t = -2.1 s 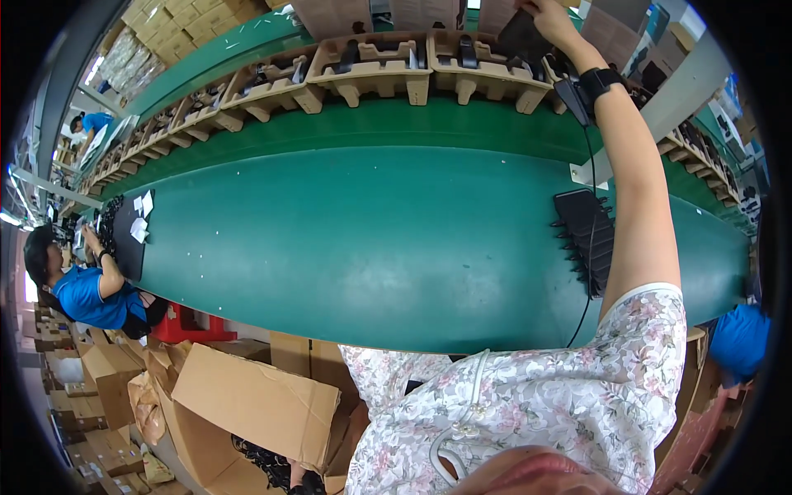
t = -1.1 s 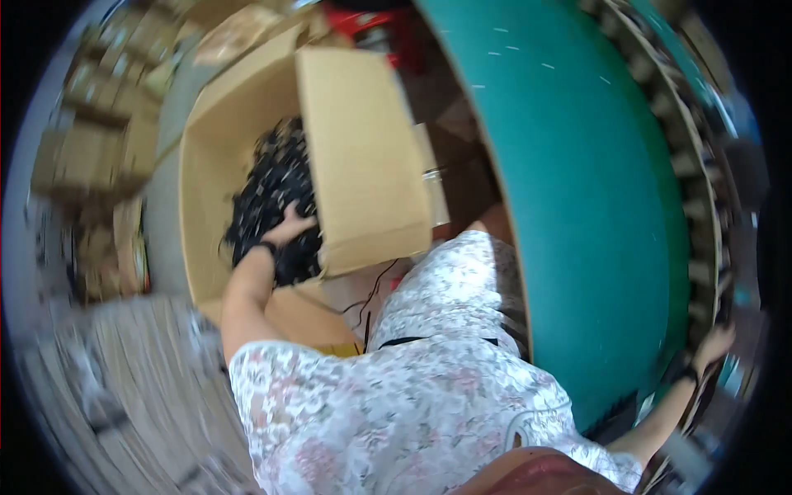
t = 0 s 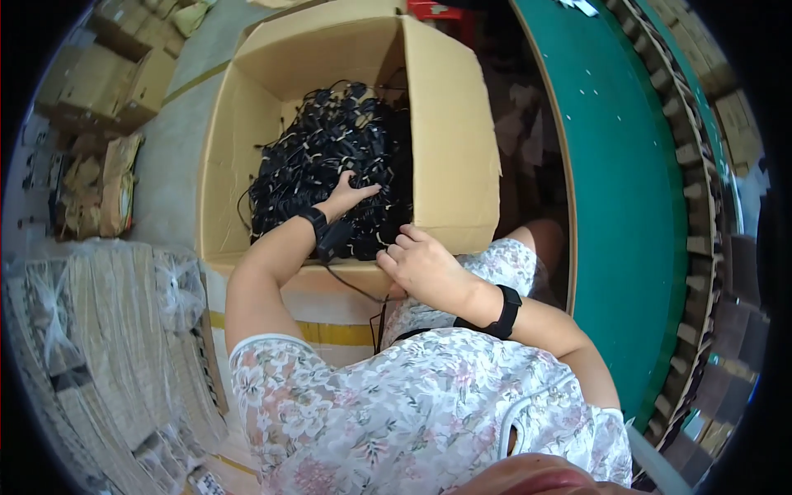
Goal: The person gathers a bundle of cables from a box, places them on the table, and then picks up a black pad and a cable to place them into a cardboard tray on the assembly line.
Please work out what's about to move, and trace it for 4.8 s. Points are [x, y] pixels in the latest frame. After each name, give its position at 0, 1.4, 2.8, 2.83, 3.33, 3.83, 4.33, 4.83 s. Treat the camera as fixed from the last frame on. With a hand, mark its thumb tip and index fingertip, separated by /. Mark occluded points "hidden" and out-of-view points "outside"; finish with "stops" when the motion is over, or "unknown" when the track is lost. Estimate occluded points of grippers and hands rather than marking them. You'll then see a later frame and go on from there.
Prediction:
large open cardboard box: [340, 155] [363, 190] stops
bundle of black cables: [346, 155] [414, 155] [337, 40] [332, 43] outside [666, 166] [607, 200] [607, 180]
black flat pad: hidden hidden hidden hidden hidden [613, 462] [613, 462] [597, 443]
left hand: [379, 190]/[357, 175] [442, 181]/[418, 171] outside outside unknown
right hand: [396, 285]/[387, 260] [432, 154]/[471, 124] outside outside unknown

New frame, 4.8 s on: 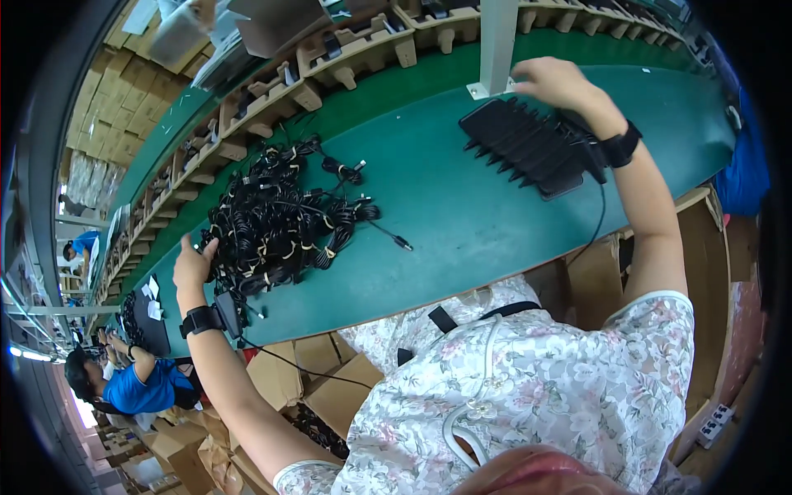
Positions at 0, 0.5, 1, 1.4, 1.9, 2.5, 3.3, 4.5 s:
black flat pad: [556, 89] [548, 96] [430, 50] [353, 7] [351, 30] [396, 16] stops
coiled black USB cable: hidden hidden hidden hidden hidden hidden [248, 152] [448, 167]
left hand: [216, 243]/[189, 237] [354, 167]/[344, 131] [388, 174]/[378, 147] [370, 195]/[359, 166] [224, 140]/[203, 123] [199, 81]/[191, 72] [226, 201]/[198, 186] [466, 137]/[480, 149]
right hand: [515, 91]/[518, 78] [562, 109]/[578, 102] [473, 58]/[454, 36] outside [351, 21]/[345, 8] outside [239, 160]/[251, 147] [455, 116]/[440, 80]

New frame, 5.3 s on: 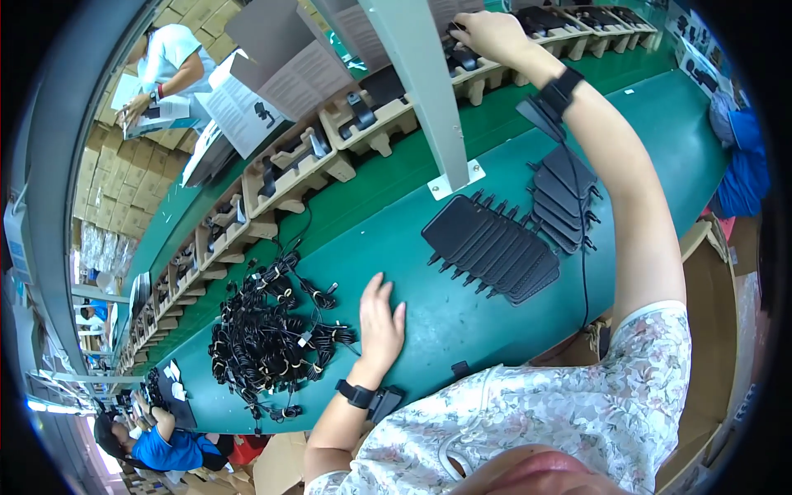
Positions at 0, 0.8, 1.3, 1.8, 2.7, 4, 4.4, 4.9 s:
coiled black USB cable: hidden hidden [286, 265] [271, 250] [311, 284] [416, 61] hidden hidden
left hand: [400, 302]/[389, 281] [399, 307]/[386, 285] [279, 268]/[273, 260] [260, 264]/[255, 256] [324, 279]/[340, 271] [361, 321]/[356, 304] [360, 321]/[357, 307] [355, 315]/[354, 307]
right hand: [458, 32]/[459, 21] [471, 115]/[455, 104] [448, 67]/[444, 55] [409, 132]/[393, 106] [310, 297]/[284, 275] [403, 54]/[416, 48] [422, 60]/[422, 53] [448, 212]/[424, 185]

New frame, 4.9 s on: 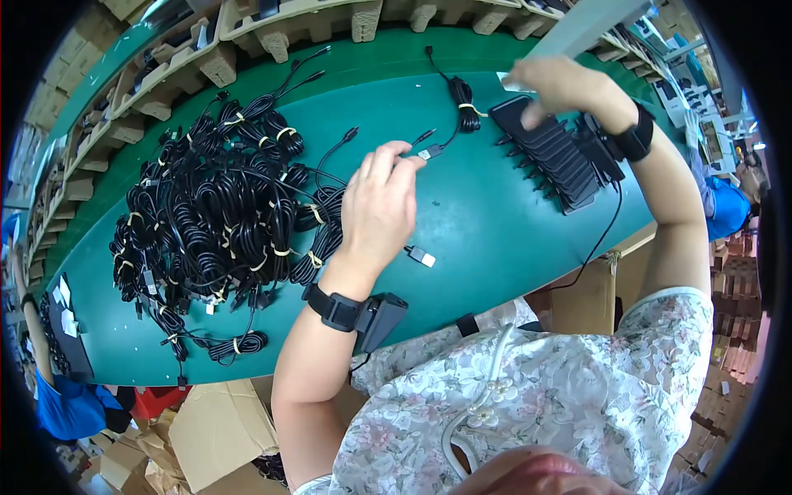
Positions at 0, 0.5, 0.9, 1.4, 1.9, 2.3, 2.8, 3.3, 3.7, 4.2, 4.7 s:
coiled black USB cable: [464, 105] [464, 105] [464, 105] [464, 105] [464, 105] [479, 108] [407, 119] outside outside outside hidden
black flat pad: [515, 118] [519, 123] [487, 14] outside outside outside hidden hidden hidden hidden hidden
left hand: [406, 181]/[415, 167] [413, 175]/[419, 167] [412, 179]/[421, 169] [413, 190]/[424, 176] [417, 190]/[427, 171] [424, 176]/[423, 155] [445, 172]/[443, 156] [423, 160]/[407, 130] [423, 173]/[407, 137] [416, 180]/[404, 147] [412, 177]/[403, 146]
right hand: [526, 110]/[505, 76] [542, 138]/[520, 108] [512, 8]/outside outside outside [454, 85]/[472, 77] [407, 128]/[376, 85] [498, 2]/outside outside outside outside

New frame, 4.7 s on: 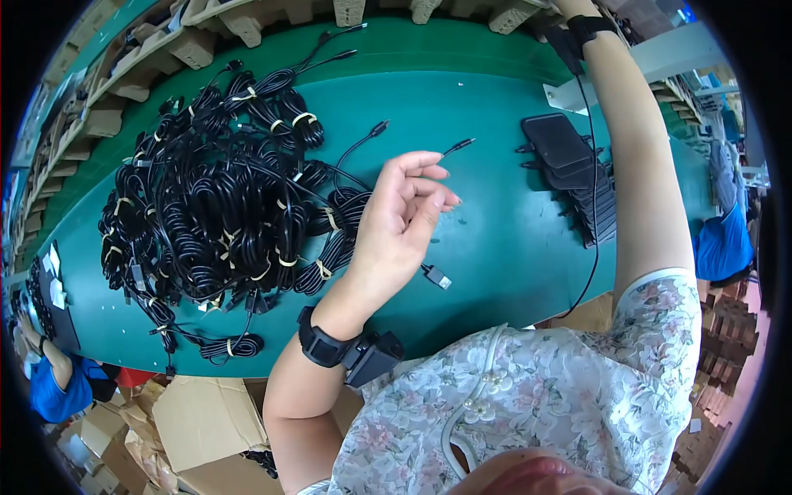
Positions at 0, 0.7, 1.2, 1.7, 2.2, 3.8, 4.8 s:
black flat pad: [552, 139] [549, 132] [476, 196] outside outside hidden hidden
coiled black USB cable: hidden hidden hidden hidden hidden [476, 173] outside
left hand: [443, 194]/[438, 157] [440, 182]/[440, 152] [463, 204]/[467, 166] [450, 189]/[433, 141] [454, 199]/[440, 152] [421, 166]/[360, 113] [411, 155]/[410, 126]
right hand: outside [556, 148]/[542, 103] [491, 173]/[490, 156] outside outside [487, 183]/[463, 147] outside

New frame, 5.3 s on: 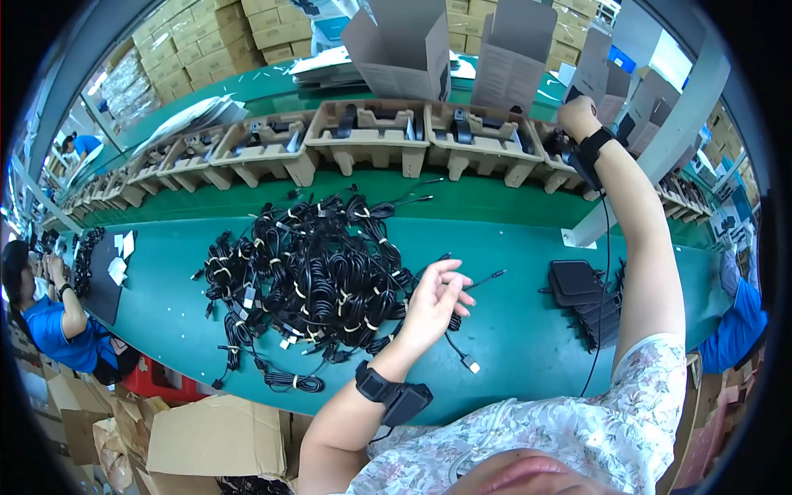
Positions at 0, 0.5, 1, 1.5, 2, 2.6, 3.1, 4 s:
black flat pad: [574, 278] [574, 278] [574, 278] [574, 278] [558, 292] [548, 237] [531, 128] [525, 151]
right hand: [572, 120]/[575, 120] [545, 122]/[551, 126] [549, 138]/[550, 130] [559, 235]/[556, 209] [561, 317]/[553, 266] [564, 236]/[561, 223] [545, 127]/[549, 122] [411, 194]/[422, 198]

